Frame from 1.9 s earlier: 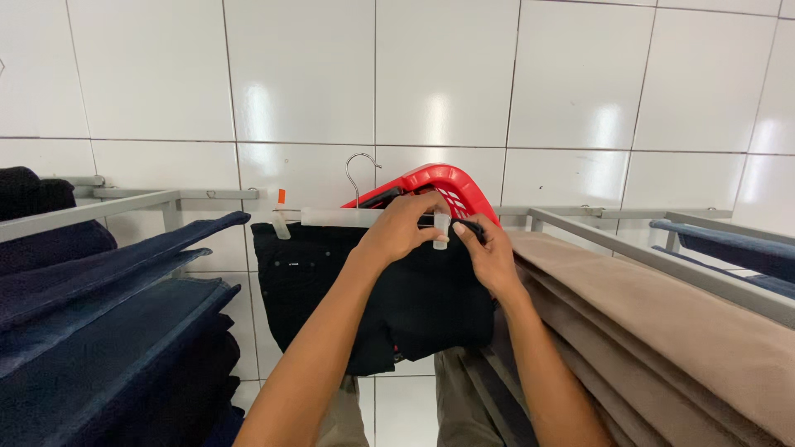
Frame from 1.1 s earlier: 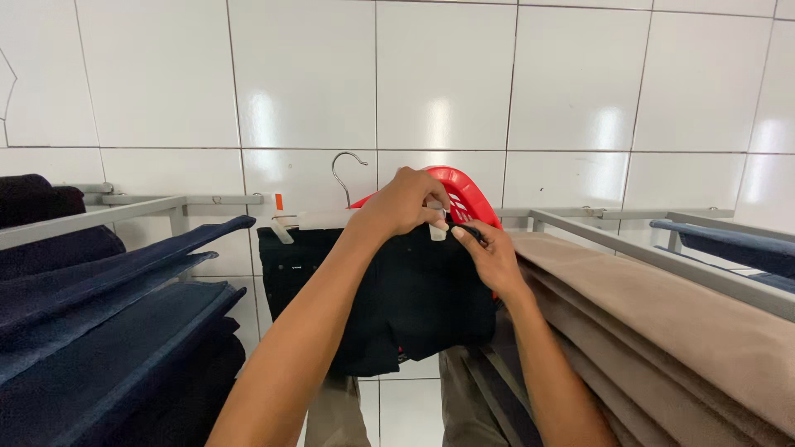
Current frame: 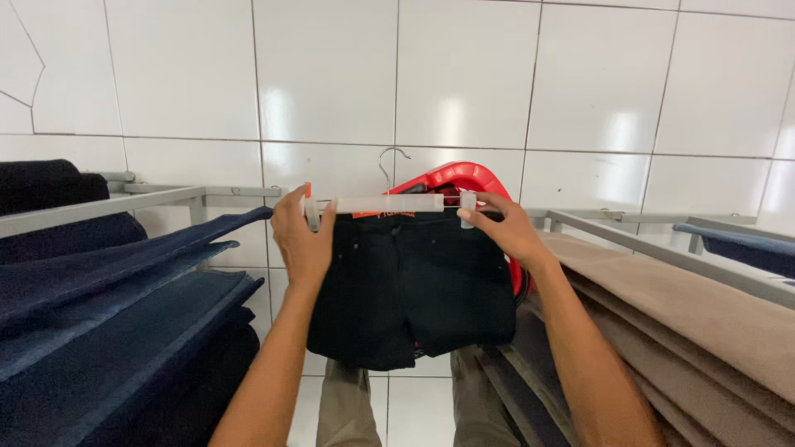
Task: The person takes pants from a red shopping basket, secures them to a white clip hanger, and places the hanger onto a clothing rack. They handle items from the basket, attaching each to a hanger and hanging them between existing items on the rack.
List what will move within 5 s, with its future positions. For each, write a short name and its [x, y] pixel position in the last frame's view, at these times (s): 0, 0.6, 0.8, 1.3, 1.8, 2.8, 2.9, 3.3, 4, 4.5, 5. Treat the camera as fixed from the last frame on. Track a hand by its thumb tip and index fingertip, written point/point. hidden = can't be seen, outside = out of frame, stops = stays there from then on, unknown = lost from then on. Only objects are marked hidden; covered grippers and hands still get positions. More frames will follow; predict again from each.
black pants: [410, 286] [394, 296] [389, 305] [388, 398] outside outside outside outside outside outside outside
white clip hanger: [390, 204] [403, 212] [411, 224] [425, 289] [406, 348] outside outside outside outside outside outside
left hand: [336, 207]/[312, 190] [314, 218]/[304, 210] [315, 239]/[303, 219] [297, 383]/[306, 343] outside outside outside outside outside unknown
right hand: [462, 213]/[473, 197] [456, 215]/[467, 220] [463, 241]/[476, 237] [500, 358]/[512, 331] outside outside outside outside outside unknown

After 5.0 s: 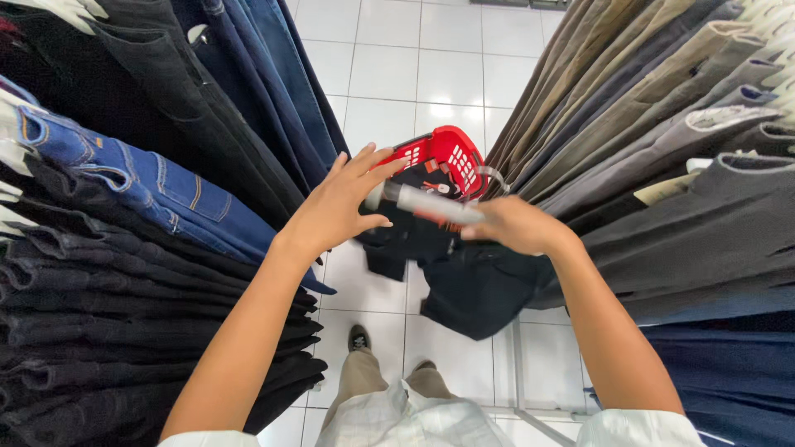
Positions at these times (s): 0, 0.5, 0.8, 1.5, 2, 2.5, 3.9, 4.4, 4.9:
black pants: [460, 267] [482, 296] [495, 292] [579, 343] [733, 328] outside [667, 287] [656, 286] [688, 308]
white clip hanger: [435, 206] [462, 238] [505, 254] [627, 321] outside outside outside stops
left hand: [388, 225]/[404, 162] [440, 245]/[443, 223] [484, 248]/[488, 237] [597, 332]/[578, 313] outside outside [547, 280]/[551, 273] [531, 257]/[532, 258] [529, 305]/[518, 315]
right hand: [458, 232]/[460, 221] [475, 254]/[477, 235] [523, 272]/[525, 265] [630, 342]/[670, 311] [587, 395]/[662, 390] [552, 391]/[575, 386] [610, 305]/[606, 288] [592, 326]/[585, 329] [580, 343]/[572, 349]

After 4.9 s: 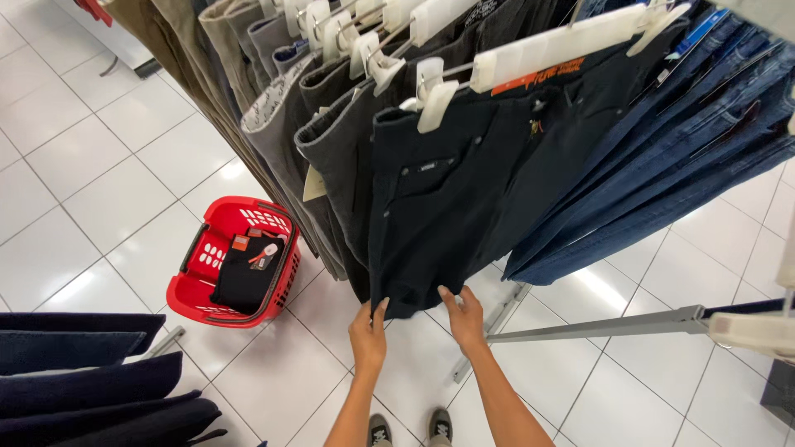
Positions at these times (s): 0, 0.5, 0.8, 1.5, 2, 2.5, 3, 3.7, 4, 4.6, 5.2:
black pants: [472, 192] [451, 169] [443, 170] [434, 171] [435, 179] [438, 191] [431, 196] [421, 211] [419, 215] [418, 233] [415, 238]
left hand: [384, 302]/[387, 317] [381, 297]/[380, 319] [384, 299]/[383, 315] [383, 303]/[390, 318] [388, 310]/[396, 314] [401, 324]/[397, 340] [401, 331]/[402, 333] [394, 337]/[387, 354] [389, 336]/[394, 344] [394, 349]/[396, 356] [398, 357]/[399, 359]
right hand: [443, 287]/[445, 294] [441, 289]/[455, 304] [447, 280]/[466, 294] [449, 283]/[455, 305] [443, 301]/[451, 318] [428, 312]/[441, 325] [419, 317]/[431, 331] [420, 326]/[434, 336] [419, 332]/[430, 346] [416, 347]/[427, 356] [426, 352]/[431, 354]

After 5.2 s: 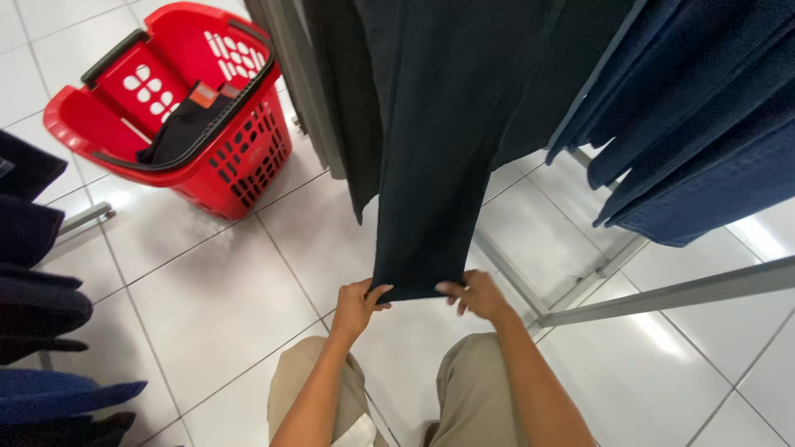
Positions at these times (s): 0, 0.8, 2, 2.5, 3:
black pants: [460, 99] outside outside outside outside
left hand: [389, 286]/[391, 292] [408, 306]/[392, 308] outside outside outside/[563, 18]
right hand: [440, 289]/[448, 296] [489, 286]/[494, 286] outside outside outside/[693, 65]

